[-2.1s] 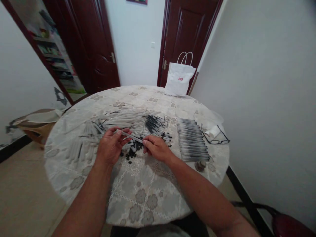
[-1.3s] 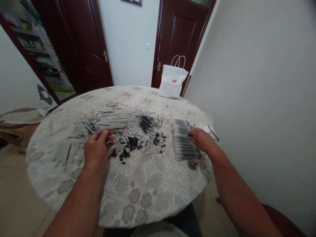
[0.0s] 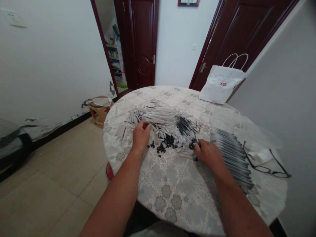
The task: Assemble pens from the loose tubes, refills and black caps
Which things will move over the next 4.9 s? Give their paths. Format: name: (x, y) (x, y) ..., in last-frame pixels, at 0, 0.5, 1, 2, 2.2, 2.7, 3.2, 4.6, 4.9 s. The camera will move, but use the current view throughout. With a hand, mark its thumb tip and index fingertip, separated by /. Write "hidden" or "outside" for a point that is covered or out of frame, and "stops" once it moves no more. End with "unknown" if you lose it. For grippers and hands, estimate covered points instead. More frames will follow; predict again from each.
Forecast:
translucent pen tube: hidden hidden (149, 128) (153, 126) (159, 128) (161, 130) (168, 133) (165, 130) (165, 131)
thin black pen refill: (196, 138) (193, 138) (192, 136) (187, 136) (179, 140) (178, 140) hidden hidden hidden
left hand: (149, 126)/(149, 124) (159, 128)/(157, 128) (151, 132)/(152, 133) (157, 130)/(157, 132) (161, 126)/(159, 128) (162, 125)/(160, 126) (173, 133)/(170, 133) (167, 130)/(164, 129) (166, 129)/(164, 129)
right hand: (198, 145)/(200, 148) (194, 143)/(196, 146) (193, 143)/(195, 146) (189, 144)/(189, 146) (184, 147)/(184, 147) (184, 147)/(184, 147) (186, 146)/(183, 142) (186, 152)/(185, 151) (186, 148)/(183, 146)

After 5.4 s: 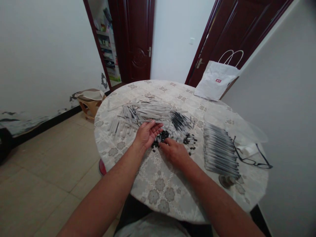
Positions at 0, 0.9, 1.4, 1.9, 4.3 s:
translucent pen tube: (155, 124) (158, 125) (162, 126) stops
left hand: (155, 122)/(154, 122) (159, 123)/(156, 123) (164, 126)/(161, 125) (166, 127)/(163, 126) (169, 130)/(167, 130)
right hand: (163, 149)/(160, 146) (172, 130)/(172, 130) (173, 133)/(172, 131) (174, 132)/(173, 131) (176, 134)/(174, 135)

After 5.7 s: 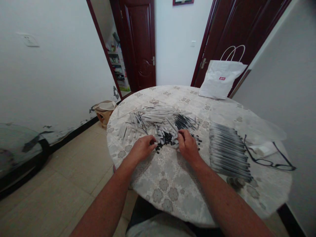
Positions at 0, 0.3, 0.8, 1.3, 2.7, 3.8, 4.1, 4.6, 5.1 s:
translucent pen tube: (173, 127) (173, 127) (172, 129) (171, 130) (164, 131) (166, 133) (184, 138) (225, 144) hidden
small black end cap: hidden hidden (159, 144) (163, 133) (155, 125) hidden hidden hidden hidden
left hand: (155, 145)/(156, 144) (157, 154)/(159, 152) (160, 149)/(161, 144) (163, 141)/(164, 141) (156, 125)/(157, 123) (161, 130)/(161, 127) (162, 130)/(161, 130) (153, 129)/(152, 127) (153, 133)/(153, 132)
right hand: (180, 135)/(178, 132) (180, 135)/(177, 133) (178, 136)/(176, 133) (178, 136)/(176, 134) (174, 139)/(172, 137) (172, 139)/(171, 139) (191, 142)/(191, 142) (234, 149)/(230, 147) (199, 140)/(196, 138)

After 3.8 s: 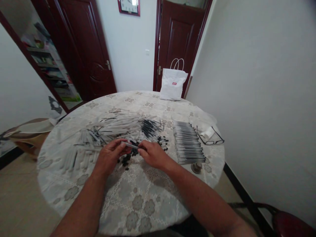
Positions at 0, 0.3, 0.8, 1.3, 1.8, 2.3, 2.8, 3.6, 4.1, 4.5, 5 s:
translucent pen tube: (132, 145) (152, 146) (186, 139) hidden hidden hidden hidden hidden hidden hidden hidden
translucent pen tube: hidden hidden hidden hidden hidden (122, 144) (111, 141) (115, 146) (116, 144) (115, 143) (121, 146)
thin black pen refill: hidden hidden hidden hidden hidden hidden (152, 129) (150, 138) (136, 144) stops
left hand: (125, 144)/(126, 141) (127, 144)/(127, 144) (116, 145)/(116, 143) (118, 149)/(118, 148) (121, 147)/(123, 145) (123, 145)/(125, 144) (117, 141)/(121, 146) (118, 142)/(119, 145) (113, 140)/(115, 143) (112, 140)/(113, 143) (120, 141)/(121, 143)
right hand: (139, 151)/(138, 151) (159, 147)/(159, 147) (192, 141)/(190, 140) (165, 142)/(163, 141) (136, 136)/(138, 136) (139, 141)/(139, 140) (154, 134)/(154, 133) (155, 140)/(155, 141) (144, 144)/(144, 147) (145, 144)/(146, 147) (142, 147)/(139, 146)

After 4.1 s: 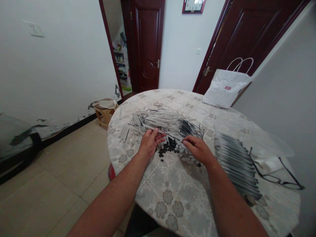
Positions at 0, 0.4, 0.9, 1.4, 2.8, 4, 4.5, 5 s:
black pen tip cap: hidden hidden hidden (169, 148) (173, 138) stops
left hand: (159, 128)/(158, 131) (158, 128)/(157, 131) (164, 131)/(163, 133) (162, 132)/(162, 133) (166, 135)/(166, 134) (170, 138)/(170, 137) stops
right hand: (184, 142)/(182, 145) (185, 143)/(184, 145) (182, 145)/(178, 142) (170, 149)/(170, 150) (174, 140)/(175, 138) (178, 139)/(175, 147) (178, 140)/(175, 144) (176, 141)/(175, 143)

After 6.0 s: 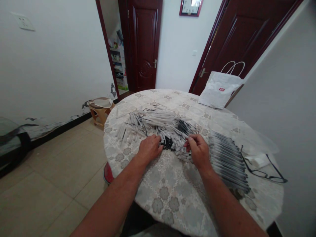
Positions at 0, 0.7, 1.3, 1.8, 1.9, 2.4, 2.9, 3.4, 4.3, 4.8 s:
translucent pen tube: (182, 134) (180, 138) (178, 139) (177, 139) (177, 139) (175, 139) (171, 139) (169, 139) (199, 144) (221, 154)
small black end cap: hidden (164, 142) (164, 138) (162, 134) (162, 134) (162, 134) (162, 133) hidden hidden hidden
left hand: (161, 146)/(161, 143) (162, 145)/(165, 143) (163, 140)/(166, 139) (162, 133)/(165, 135) (162, 133)/(164, 135) (163, 134)/(164, 135) (162, 133)/(161, 131) (161, 131)/(162, 131) (160, 134)/(159, 132) (157, 138)/(155, 135)
right hand: (189, 137)/(188, 139) (189, 143)/(187, 143) (192, 141)/(188, 145) (193, 143)/(189, 145) (192, 143)/(189, 145) (191, 144)/(187, 145) (180, 148)/(179, 146) (178, 148)/(174, 145) (206, 148)/(203, 148) (230, 160)/(226, 158)

